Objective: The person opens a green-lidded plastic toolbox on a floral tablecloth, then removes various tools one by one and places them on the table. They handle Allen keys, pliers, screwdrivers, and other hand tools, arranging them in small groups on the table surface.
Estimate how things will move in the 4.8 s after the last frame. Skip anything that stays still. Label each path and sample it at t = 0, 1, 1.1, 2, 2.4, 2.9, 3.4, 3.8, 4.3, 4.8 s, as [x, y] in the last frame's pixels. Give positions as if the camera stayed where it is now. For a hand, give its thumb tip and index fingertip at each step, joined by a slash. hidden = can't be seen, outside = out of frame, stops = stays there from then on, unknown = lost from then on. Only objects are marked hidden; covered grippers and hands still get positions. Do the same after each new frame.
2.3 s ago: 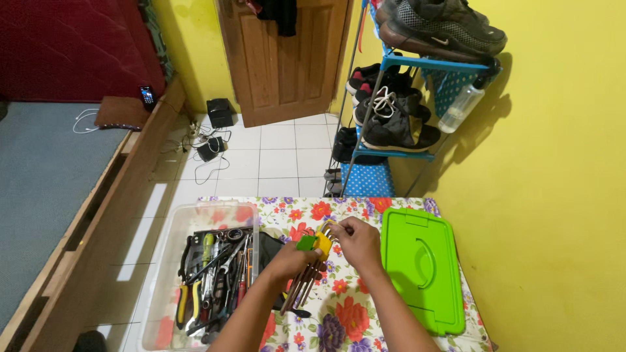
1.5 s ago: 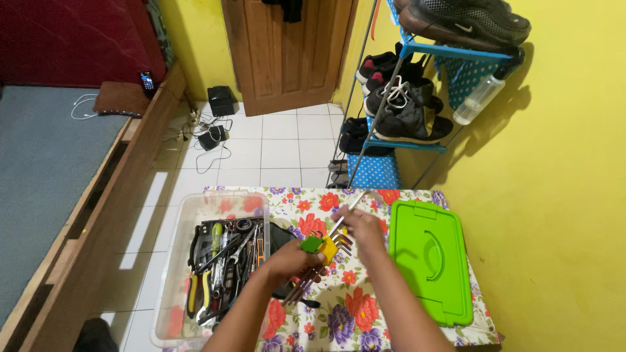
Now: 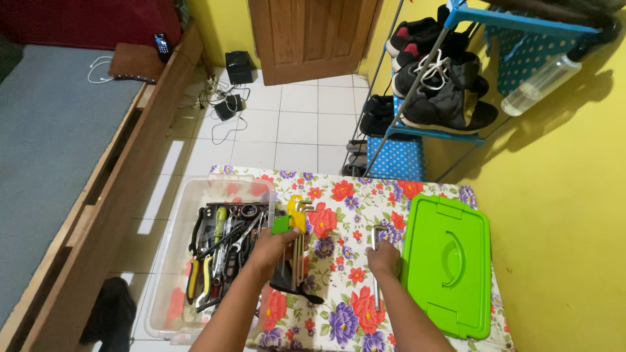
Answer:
yellow and green Allen key holder: [291, 217] [299, 225] [302, 231] [311, 235] [306, 225] [302, 221] [302, 221] [303, 221] stops
long silver Allen key: [300, 246] [284, 254] [299, 222] [386, 194] [388, 268] [378, 269] [375, 268] [372, 274] [369, 274] [365, 274]
left hand: [297, 231]/[302, 231] [301, 239]/[304, 241] [303, 244]/[305, 246] [309, 249]/[311, 254] [307, 238]/[311, 241] [304, 234]/[308, 237] [303, 234]/[307, 236] [305, 236]/[309, 239] stops
right hand: [367, 249]/[376, 249] [322, 207]/[327, 210] [336, 194]/[339, 200] [400, 172]/[391, 173] [382, 241]/[383, 240] [377, 255]/[380, 255] [372, 252]/[377, 244] [364, 242]/[371, 231] [326, 218]/[327, 220] [329, 207]/[331, 218]

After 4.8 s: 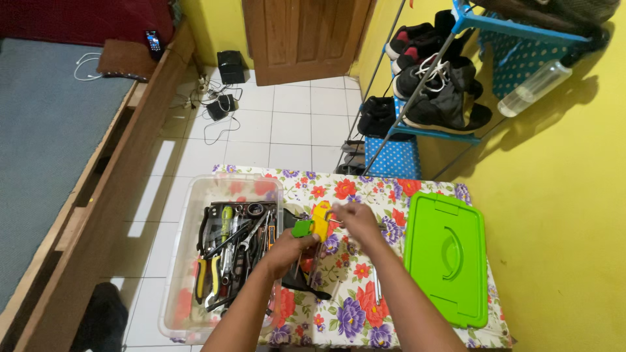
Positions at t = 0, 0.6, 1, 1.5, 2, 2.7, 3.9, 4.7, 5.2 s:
yellow and green Allen key holder: [315, 223] [314, 222] [320, 229] [317, 224] [314, 221] [313, 220] [324, 230] [328, 236] [344, 235]
medium silver Allen key: [319, 251] [321, 238] [325, 249] [382, 241] [385, 271] [381, 266] hidden hidden [382, 267]
thin silver Allen key: hidden hidden hidden hidden [322, 248] [323, 246] [337, 230] [357, 207] [390, 227]
left hand: [317, 237]/[321, 240] [315, 236]/[320, 236] [321, 242]/[322, 245] [319, 239]/[322, 242] [316, 237]/[319, 239] [316, 235]/[320, 237] [325, 243]/[329, 246] [327, 251]/[330, 253] [345, 251]/[340, 261]
right hand: [337, 205]/[338, 216] [337, 196]/[331, 206] [346, 200]/[340, 202] [381, 213]/[379, 209] [379, 247]/[383, 244] [383, 245]/[381, 237] [350, 209]/[347, 215] [355, 209]/[353, 208] [395, 221]/[391, 224]

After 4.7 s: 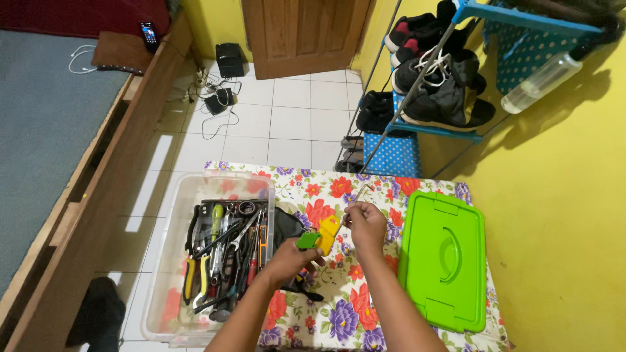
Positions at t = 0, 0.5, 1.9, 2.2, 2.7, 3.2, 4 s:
yellow and green Allen key holder: [322, 236] [338, 235] [330, 230] [331, 241] [324, 247] [336, 244] [333, 231]
thin silver Allen key: [352, 206] [387, 227] hidden hidden hidden hidden [376, 267]
small silver Allen key: hidden hidden hidden [322, 248] [326, 241] [344, 234] [388, 248]
left hand: [320, 251]/[323, 253] [339, 251]/[333, 261] [325, 248]/[332, 252] [329, 254]/[336, 259] [317, 247]/[319, 267] [327, 248]/[331, 267] [321, 239]/[329, 252]
right hand: [351, 208]/[349, 208] [392, 221]/[388, 224] [355, 239]/[356, 231] [338, 232]/[335, 224] [335, 225]/[335, 225] [353, 218]/[350, 225] [392, 235]/[387, 236]

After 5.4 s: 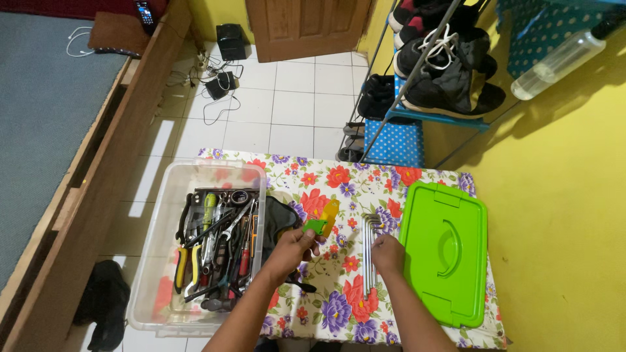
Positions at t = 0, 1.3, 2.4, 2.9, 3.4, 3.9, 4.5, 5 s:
yellow and green Allen key holder: [324, 219] [323, 220] [329, 220] [338, 216] [337, 236] [333, 239] stops
left hand: [312, 230]/[322, 242] [312, 231]/[322, 243] [318, 228]/[328, 240] [287, 229]/[294, 229] [272, 225]/[282, 225] [207, 222]/[206, 218] [209, 223]/[209, 215] [226, 217]/[234, 202]
right hand: [377, 245]/[375, 244] [377, 248]/[379, 234] [345, 219]/[334, 221] [350, 215]/[346, 214] [346, 239]/[349, 235] [290, 208]/[294, 199] [250, 219]/[257, 196] [279, 208]/[265, 211]

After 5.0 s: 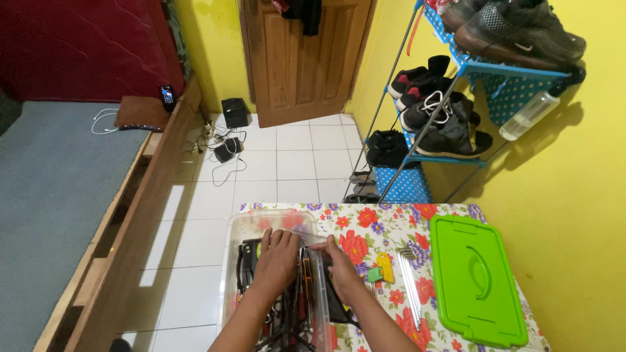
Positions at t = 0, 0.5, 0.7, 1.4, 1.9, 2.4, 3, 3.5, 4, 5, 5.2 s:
thin black rod-shaped tool: hidden hidden hidden hidden hidden hidden hidden [270, 271] [323, 234] [411, 282] [411, 281]
left hand: [287, 255]/[294, 240] [340, 251]/[340, 227] [352, 252]/[347, 242] [340, 239]/[332, 233] [334, 240]/[329, 235] [270, 254]/[266, 247] [235, 266]/[237, 260] [232, 264]/[235, 258] [266, 253]/[267, 247] [326, 258]/[325, 249] [326, 259]/[325, 250]
right hand: [330, 243]/[315, 248] [389, 250]/[383, 251] [412, 256]/[405, 255] [412, 248]/[408, 248] [400, 244]/[397, 239] [318, 251]/[316, 244] [272, 277]/[263, 267] [272, 275]/[261, 265] [316, 254]/[317, 245] [409, 282]/[413, 277] [410, 282]/[414, 278]

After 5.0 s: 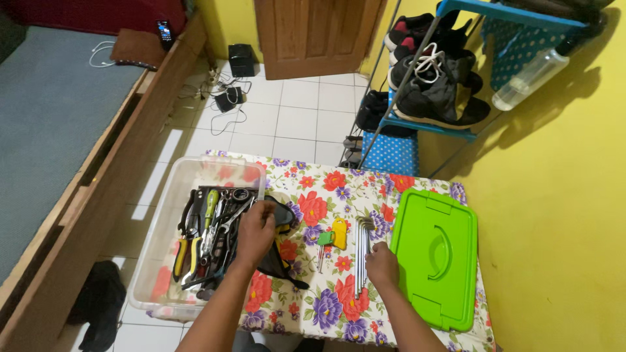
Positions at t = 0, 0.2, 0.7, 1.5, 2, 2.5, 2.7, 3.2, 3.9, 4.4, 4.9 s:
yellow and green Allen key holder: [335, 236] [335, 236] [335, 236] [335, 236] [335, 236] [335, 236] [335, 236] [335, 236] [335, 236] [327, 238] [294, 236]
yellow-handled pliers: [188, 242] [188, 242] [188, 242] [188, 242] [186, 241] [197, 233] [204, 226] [238, 213] [356, 245] [338, 237] [307, 228]
left hand: [272, 215]/[273, 206] [271, 216]/[272, 207] [245, 205]/[246, 200] [181, 208]/[183, 203] [174, 206]/[178, 201] [171, 206]/[176, 201] [170, 205]/[176, 202] [220, 203]/[224, 198] [277, 219]/[277, 213] [268, 219]/[269, 214] [265, 220]/[267, 214]
right hand: [368, 255]/[375, 250] [369, 254]/[375, 251] [327, 233]/[332, 225] [229, 215]/[239, 226] [196, 243]/[197, 248] [208, 239]/[212, 239] [213, 229]/[218, 235] [251, 211]/[247, 213] [349, 251]/[359, 250] [330, 247]/[342, 245] [303, 241]/[314, 239]

